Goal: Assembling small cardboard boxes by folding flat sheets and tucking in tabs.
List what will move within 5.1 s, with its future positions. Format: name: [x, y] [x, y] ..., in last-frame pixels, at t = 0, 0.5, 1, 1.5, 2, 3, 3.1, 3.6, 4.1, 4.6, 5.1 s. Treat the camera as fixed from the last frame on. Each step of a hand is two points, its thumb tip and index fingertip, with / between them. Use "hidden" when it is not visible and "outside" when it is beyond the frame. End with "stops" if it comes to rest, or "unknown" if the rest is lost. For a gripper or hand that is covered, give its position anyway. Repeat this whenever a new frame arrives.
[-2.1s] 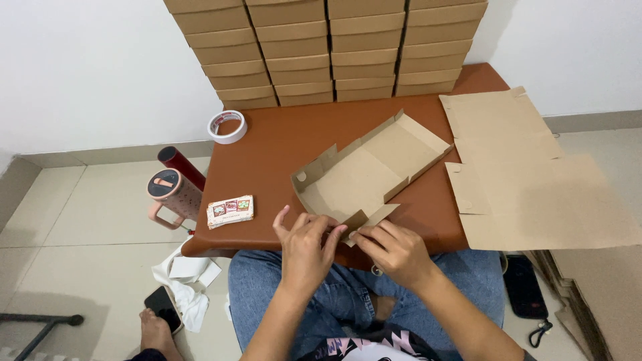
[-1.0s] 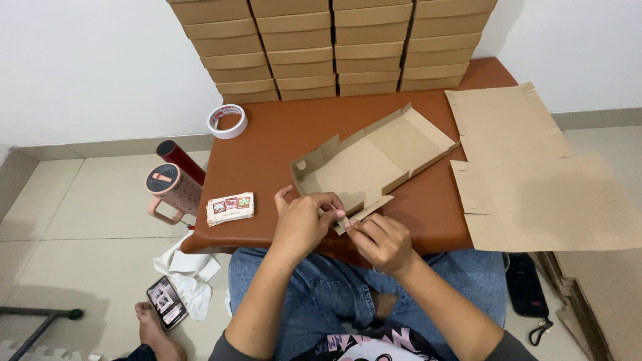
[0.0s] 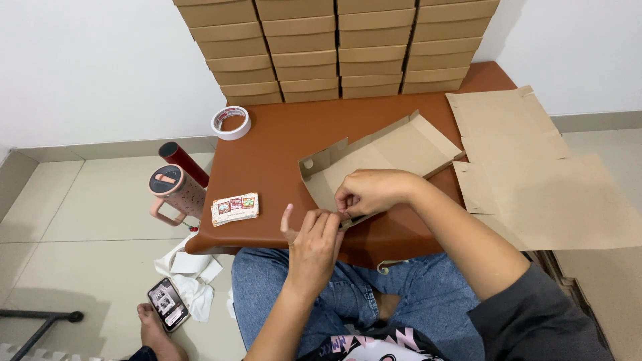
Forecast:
brown cardboard box with hinged lid: [379, 165] [380, 168] [375, 172] [377, 171] [362, 173] [361, 178] [361, 178] [361, 177] [359, 179] [358, 174] [357, 171]
left hand: [340, 227]/[339, 222] [346, 222]/[339, 225] [339, 217]/[334, 221] [366, 211]/[366, 211] [361, 212]/[362, 218] [362, 218]/[362, 217] [361, 216]/[362, 217] [361, 219]/[361, 221] [358, 211]/[358, 217] [360, 210]/[353, 208] [358, 213]/[355, 205]
right hand: [349, 218]/[352, 218] [347, 213]/[352, 216] [385, 183]/[376, 190] [408, 194]/[410, 193] [388, 194]/[389, 188] [366, 205]/[376, 209] [365, 206]/[375, 210] [362, 204]/[369, 209] [368, 206]/[368, 208] [369, 200]/[368, 204] [373, 197]/[368, 199]

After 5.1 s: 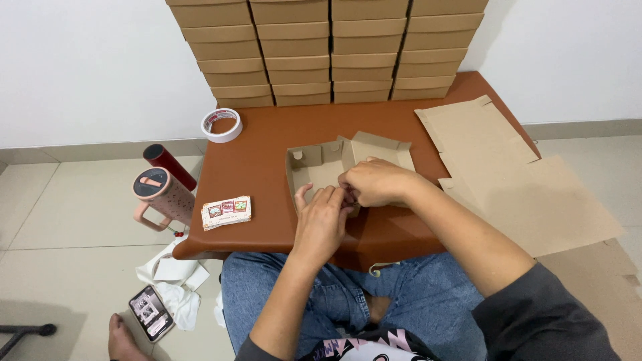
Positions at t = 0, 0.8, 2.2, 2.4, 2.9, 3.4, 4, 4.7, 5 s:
brown cardboard box with hinged lid: [346, 170] [351, 190] [361, 188] [363, 187] [363, 189] [363, 186] [362, 185] [352, 183] [351, 184]
left hand: [347, 212]/[345, 204] [300, 207]/[320, 204] [340, 220]/[337, 217] [343, 216]/[342, 212] [353, 209]/[347, 208] [359, 213]/[354, 212] [358, 213]/[354, 212] [356, 232]/[356, 215] [357, 232]/[355, 216]
right hand: [362, 196]/[357, 198] [386, 192]/[385, 199] [358, 232]/[354, 231] [356, 229]/[354, 232] [358, 238]/[358, 240] [364, 231]/[364, 233] [362, 230]/[360, 231] [374, 204]/[368, 207] [365, 212]/[364, 218]

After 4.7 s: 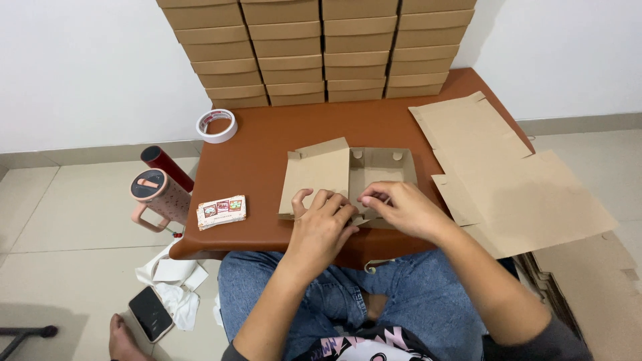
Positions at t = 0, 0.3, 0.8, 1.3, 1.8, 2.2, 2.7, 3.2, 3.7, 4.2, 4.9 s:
brown cardboard box with hinged lid: [349, 183] [348, 184] [353, 186] [353, 184] [356, 173] [354, 175] [363, 182] [364, 183] [364, 184] [369, 175] [369, 174]
left hand: [353, 231]/[353, 215] [354, 231]/[352, 215] [352, 218]/[347, 217] [326, 231]/[314, 203] [331, 235]/[331, 220] [322, 242]/[315, 216] [317, 229]/[322, 224] [317, 224]/[320, 228] [321, 225]/[324, 226] [328, 231]/[325, 210] [330, 231]/[329, 209]
right hand: [371, 203]/[366, 206] [363, 211]/[361, 217] [362, 211]/[357, 211] [373, 212]/[372, 215] [346, 232]/[339, 219] [347, 229]/[340, 229] [333, 236]/[330, 241] [333, 234]/[332, 238] [330, 236]/[330, 238] [343, 222]/[337, 213] [338, 215]/[341, 217]

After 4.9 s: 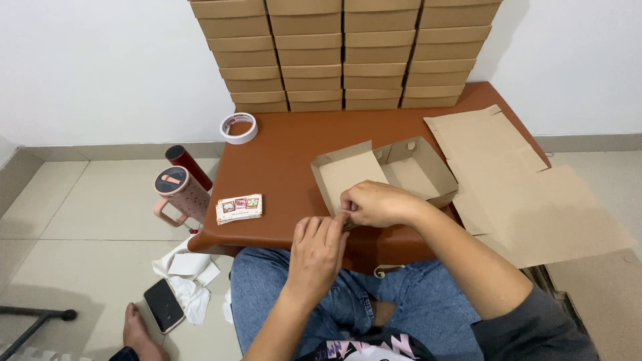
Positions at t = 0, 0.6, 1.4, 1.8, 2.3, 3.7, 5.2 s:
brown cardboard box with hinged lid: [383, 178] [383, 181] [379, 193] [389, 203] [380, 185] [380, 189] [375, 185]
left hand: [343, 231]/[343, 210] [353, 236]/[350, 208] [321, 233]/[335, 214] [345, 235]/[350, 233] [402, 227]/[402, 224] [422, 239]/[421, 246] [409, 230]/[414, 223]
right hand: [351, 216]/[353, 218] [358, 223]/[348, 221] [382, 244]/[380, 248] [447, 218]/[446, 225] [434, 234]/[432, 232] [435, 238]/[432, 239] [433, 225]/[427, 230]

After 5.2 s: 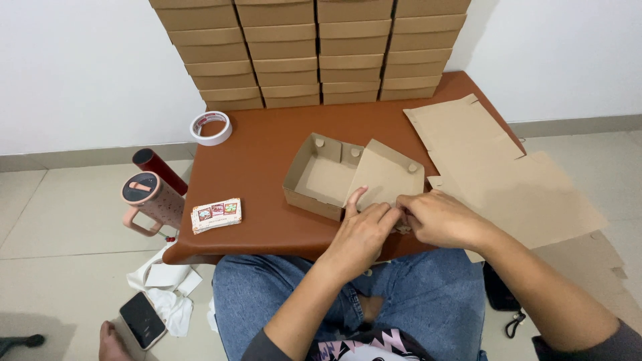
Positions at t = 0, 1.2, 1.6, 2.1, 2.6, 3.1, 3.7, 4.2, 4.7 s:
brown cardboard box with hinged lid: [354, 180] [355, 184] [335, 176] [339, 169] stops
small printed card: [217, 214] [217, 214] [217, 214] [217, 214] [210, 212] [206, 210] [272, 214] [340, 184] [337, 182]
left hand: [389, 225]/[393, 219] [316, 264]/[315, 234] [336, 235]/[332, 220] [289, 225]/[283, 199] [213, 229]/[201, 198] [212, 231]/[196, 199] [252, 223]/[243, 195] [318, 181]/[325, 178] [332, 178]/[322, 175]
right hand: [413, 219]/[407, 224] [434, 159]/[428, 163] [358, 233]/[354, 224] [361, 226]/[371, 194] [225, 228]/[225, 193] [222, 226]/[218, 197] [300, 222]/[299, 197] [359, 184]/[352, 180] [357, 168]/[357, 170]

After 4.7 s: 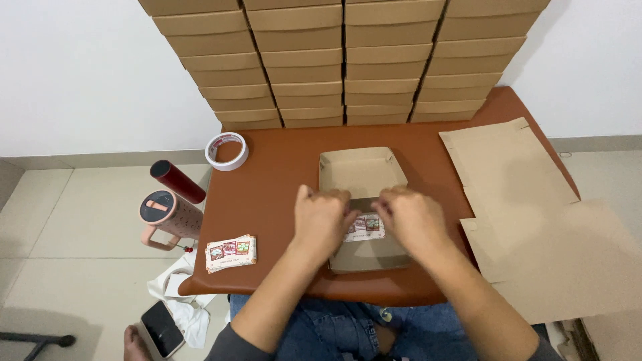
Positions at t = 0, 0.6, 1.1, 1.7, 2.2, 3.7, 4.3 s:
brown cardboard box with hinged lid: [365, 206] [367, 201] [374, 237] [368, 239] [371, 236] [294, 161] [253, 146]
white tape roll: [227, 151] [227, 151] [227, 151] [227, 151] [227, 151] [223, 151] [250, 201]
left hand: [355, 215]/[343, 212] [320, 194]/[313, 171] [310, 225]/[330, 212] [333, 283]/[335, 257] [329, 277]/[334, 258] [230, 175]/[226, 155] [249, 221]/[255, 220]
right hand: [383, 205]/[384, 206] [412, 189]/[418, 161] [422, 220]/[411, 204] [419, 277]/[412, 247] [417, 272]/[414, 251] [327, 183]/[324, 163] [287, 163]/[283, 147]

